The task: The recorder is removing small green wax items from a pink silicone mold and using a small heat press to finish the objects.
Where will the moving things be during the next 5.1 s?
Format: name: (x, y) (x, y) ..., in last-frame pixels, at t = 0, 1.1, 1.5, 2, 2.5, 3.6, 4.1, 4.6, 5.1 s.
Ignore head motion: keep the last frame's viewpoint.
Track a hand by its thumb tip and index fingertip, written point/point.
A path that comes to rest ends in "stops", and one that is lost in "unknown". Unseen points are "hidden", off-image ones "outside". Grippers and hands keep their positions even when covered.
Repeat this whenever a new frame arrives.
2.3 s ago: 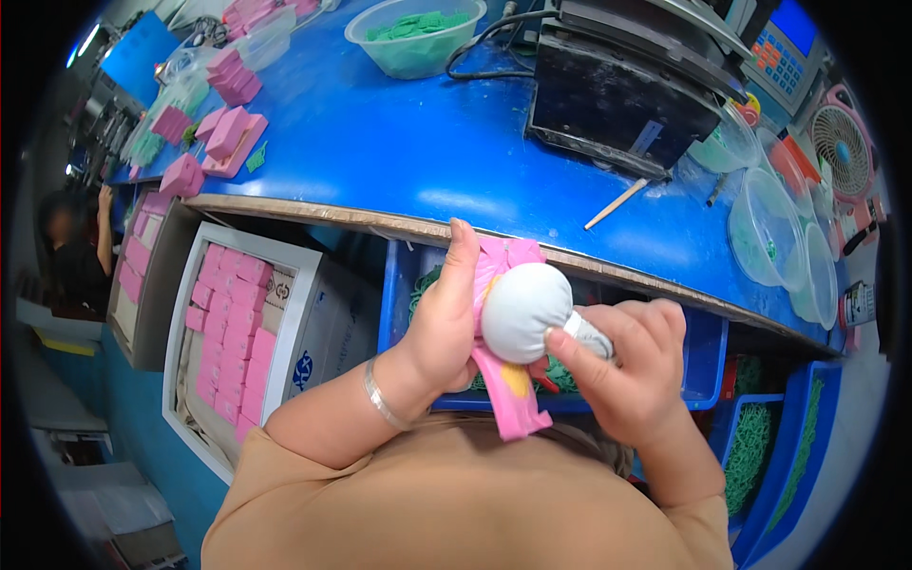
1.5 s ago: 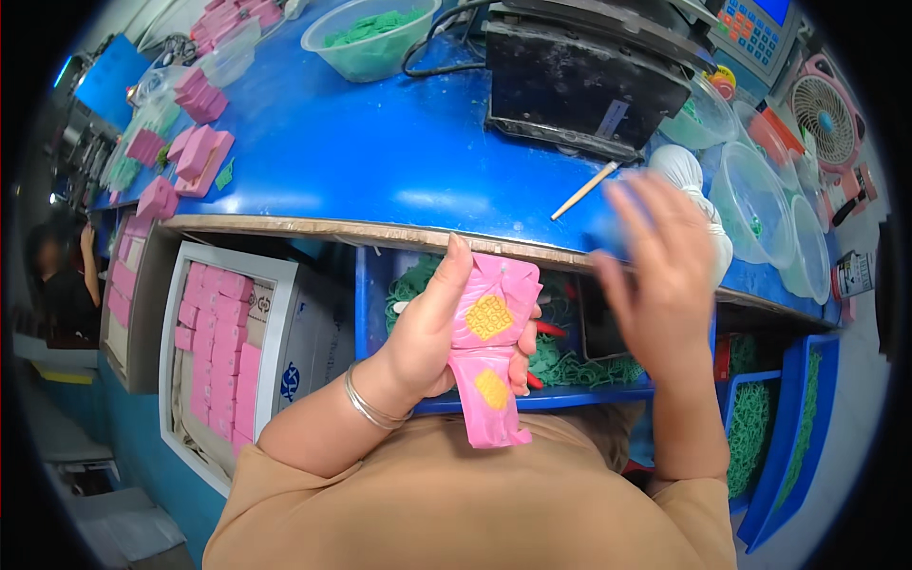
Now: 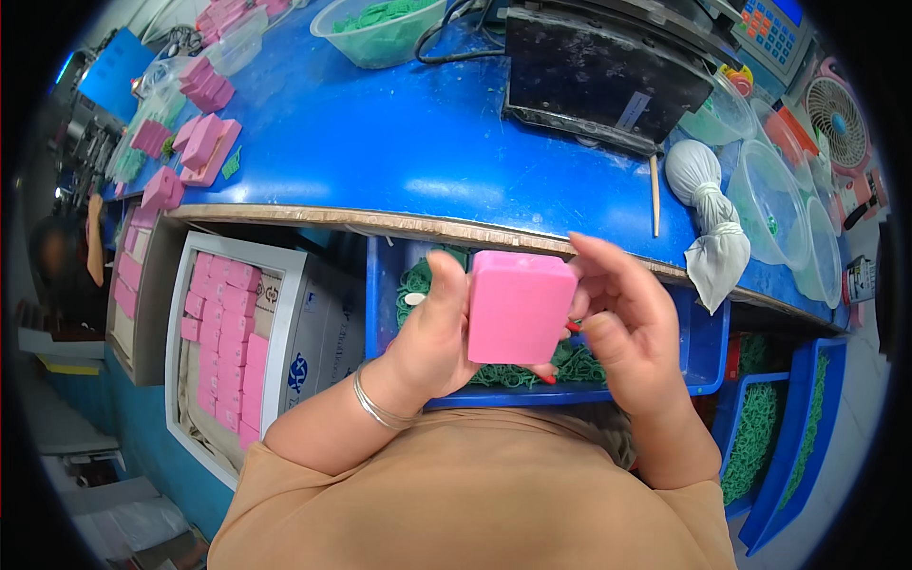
pink silicone mold: (519, 308) (495, 320) (418, 263) (418, 174) (390, 170) (568, 274) (564, 275) (678, 28) hidden
pink silicone mold: hidden hidden hidden hidden hidden (430, 135) (430, 135) (444, 166) (187, 235)
clear plastic plate: hidden (617, 12) (617, 10) (603, 25) (616, 30) (560, 313) (554, 317) (680, 134) hidden
left hand: (445, 248)/(552, 266) (537, 399)/(512, 237) (388, 282)/(480, 210) (476, 216)/(413, 130) (410, 182)/(395, 147) (555, 341)/(568, 262) (552, 323)/(555, 243) (467, 196)/(414, 121) (222, 244)/(159, 224)
right hand: (575, 311)/(575, 249) (656, 155)/(579, 152) (693, 31)/(635, 37) (685, 35)/(619, 39) (704, 67)/(629, 68) (565, 404)/(528, 343) (570, 415)/(538, 358) (807, 253)/(693, 149) (772, 94)/(741, 79)

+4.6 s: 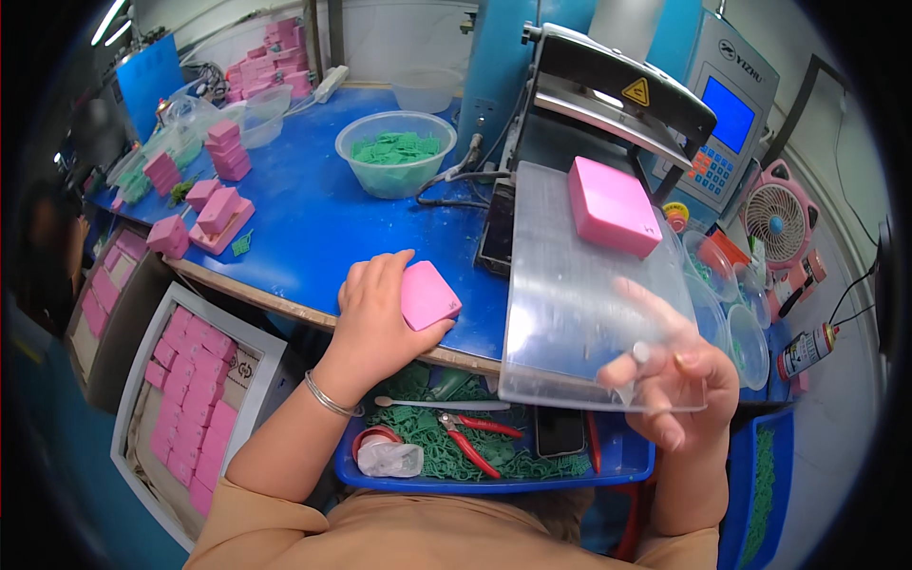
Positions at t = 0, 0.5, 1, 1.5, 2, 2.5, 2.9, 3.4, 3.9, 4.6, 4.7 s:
pink silicone mold: (426, 295) (195, 292) (137, 377) (236, 363) (244, 364) stops
pink silicone mold: hidden hidden hidden hidden hidden (217, 403) (424, 402) (510, 416) (499, 404) (533, 355) (536, 332)
green wax lattice piece: hidden hidden hidden hidden hidden hidden hidden (514, 419) (492, 403) (472, 423) (453, 367)
left hand: (439, 320)/(408, 254) (220, 310)/(170, 270) (150, 385)/(126, 372) (250, 378)/(227, 358) (238, 386)/(243, 378) (210, 409)/(199, 390) (431, 426)/(434, 365) (479, 448)/(470, 346) (468, 420)/(466, 350) (446, 425)/(440, 402) (433, 395)/(439, 370)
right hand: (693, 354)/(612, 294) (695, 229)/(671, 220) unknown

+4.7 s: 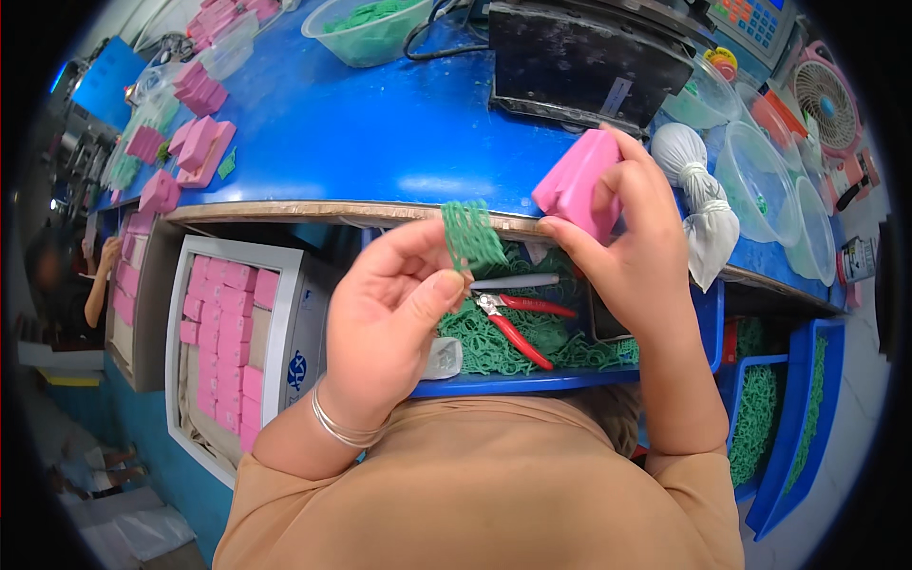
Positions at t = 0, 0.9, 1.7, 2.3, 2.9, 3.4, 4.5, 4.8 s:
white cloth powder pouch: (697, 192) (697, 192) (697, 192) (697, 192) (697, 192) (697, 192) (697, 192) (687, 172)
pink silicone mold: (580, 185) (572, 186) (572, 186) (572, 186) (572, 186) (567, 192) (501, 225) (508, 305)
green wax lattice piece: (472, 237) (495, 324) (507, 280) (511, 283) (511, 282) (412, 97) hidden hidden
left hand: (448, 277)/(453, 244) (502, 311)/(507, 293) (519, 316)/(523, 277) (520, 318)/(532, 283) (523, 317)/(536, 282) (400, 93)/(398, 95) (377, 124)/(508, 158) (430, 175)/(554, 257)
right hand: (563, 224)/(601, 201) (512, 289)/(519, 325) (544, 300)/(534, 318) (544, 301)/(537, 316) (543, 307)/(538, 314) (546, 248)/(568, 188) (517, 388)/(533, 356) (678, 225)/(701, 181)

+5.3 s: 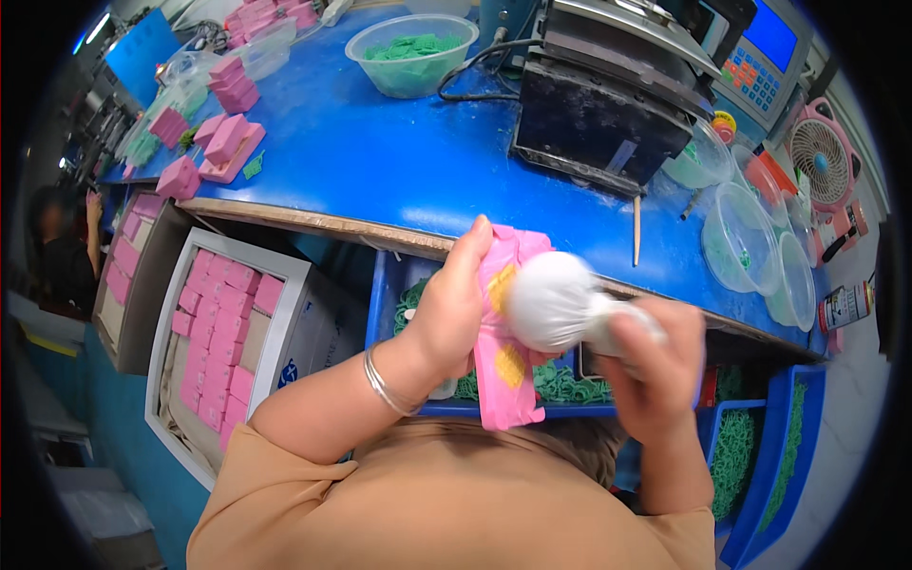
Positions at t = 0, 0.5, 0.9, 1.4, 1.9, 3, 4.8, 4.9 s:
white cloth powder pouch: (567, 306) (698, 264) (684, 260) stops
pink silicone mold: hidden hidden hidden hidden (628, 29) (628, 29) (520, 227) (521, 227)
pink silicone mold: (507, 328) (483, 291) (573, 327) (573, 324) (500, 277) (440, 154) (641, 25) (641, 25)
clear plastic plate: (630, 74) (630, 74) (630, 74) (630, 74) (630, 74) (524, 323) (634, 69) (634, 69)
left hand: (470, 212)/(551, 253) (364, 197)/(521, 210) (558, 304)/(579, 288) (566, 374)/(563, 315) (521, 380)/(512, 223) (448, 196)/(431, 116) (501, 285)/(516, 164) (501, 284)/(516, 163)
right hand: (601, 352)/(611, 317) (697, 312)/(717, 275) (585, 345)/(607, 282) (618, 310)/(579, 296) (696, 119)/(619, 133) (570, 399)/(527, 338) (704, 111)/(665, 119) (700, 111)/(663, 123)

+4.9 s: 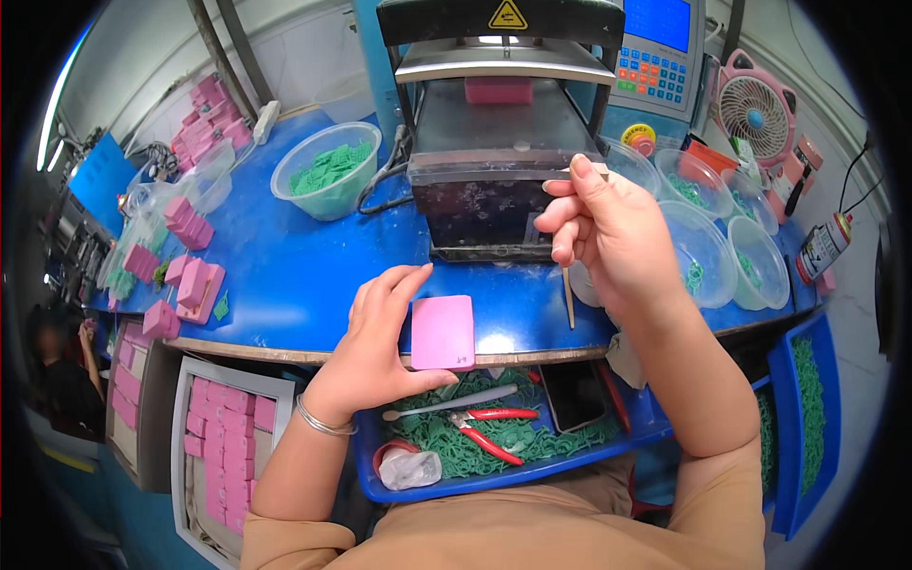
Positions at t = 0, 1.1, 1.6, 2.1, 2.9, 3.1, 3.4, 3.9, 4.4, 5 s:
pink silicone mold: (442, 331) (447, 334) (240, 334) (255, 439) stops
pink silicone mold: hidden hidden hidden hidden hidden (259, 482) (345, 420) (498, 411) (479, 410) (460, 416)
left hand: (448, 377)/(427, 270) (451, 384)/(434, 274) (277, 342)/(206, 313) (271, 441)/(251, 437) (265, 498)/(257, 482) (254, 492)/(242, 469) (357, 439)/(334, 383) (496, 465)/(459, 347) (464, 431)/(454, 372) (460, 447)/(442, 343)
right hand: (581, 157)/(551, 183) (566, 150)/(541, 188) (473, 335)/(508, 338) (484, 344)/(511, 351) (491, 336)/(512, 344) (485, 341)/(504, 349) (437, 472)/(438, 417) (507, 400)/(484, 402) (528, 401)/(496, 399) (508, 394)/(485, 406)

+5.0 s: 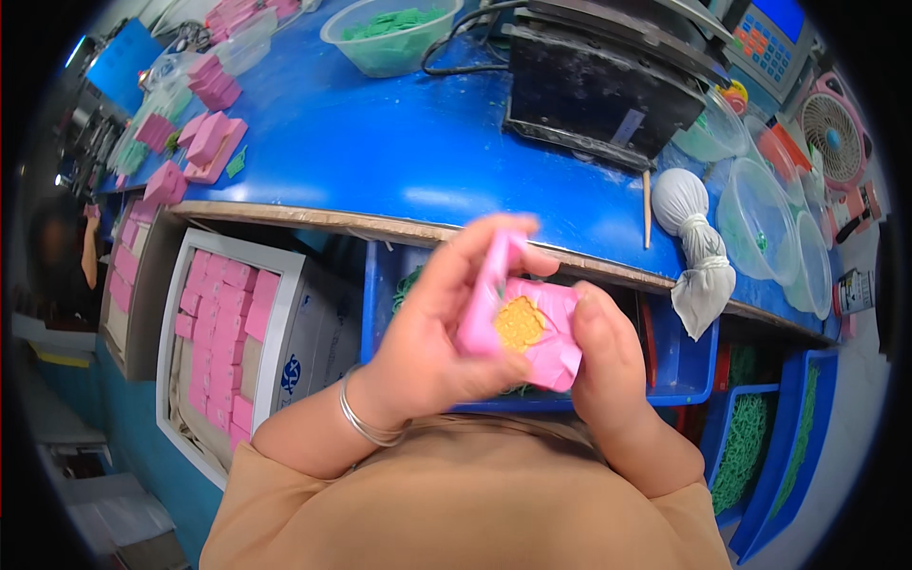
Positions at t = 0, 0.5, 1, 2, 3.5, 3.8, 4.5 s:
pink silicone mold: (519, 316) (493, 347) (491, 237) (478, 186) (478, 186) (478, 186) (519, 243)
green wax lattice piece: (515, 320) (503, 325) (590, 288) (571, 285) (370, 76) hidden hidden
left hand: (528, 356)/(520, 220) (453, 240)/(529, 263) (468, 195)/(484, 207) (547, 324)/(573, 260) (401, 78)/(393, 56) (354, 29)/(357, 4) (525, 304)/(516, 195)
right hand: (578, 303)/(541, 313) (535, 316)/(533, 274) (627, 310)/(631, 289) (603, 308)/(603, 292) (516, 321)/(530, 330) (508, 325)/(525, 331) (531, 319)/(583, 254)

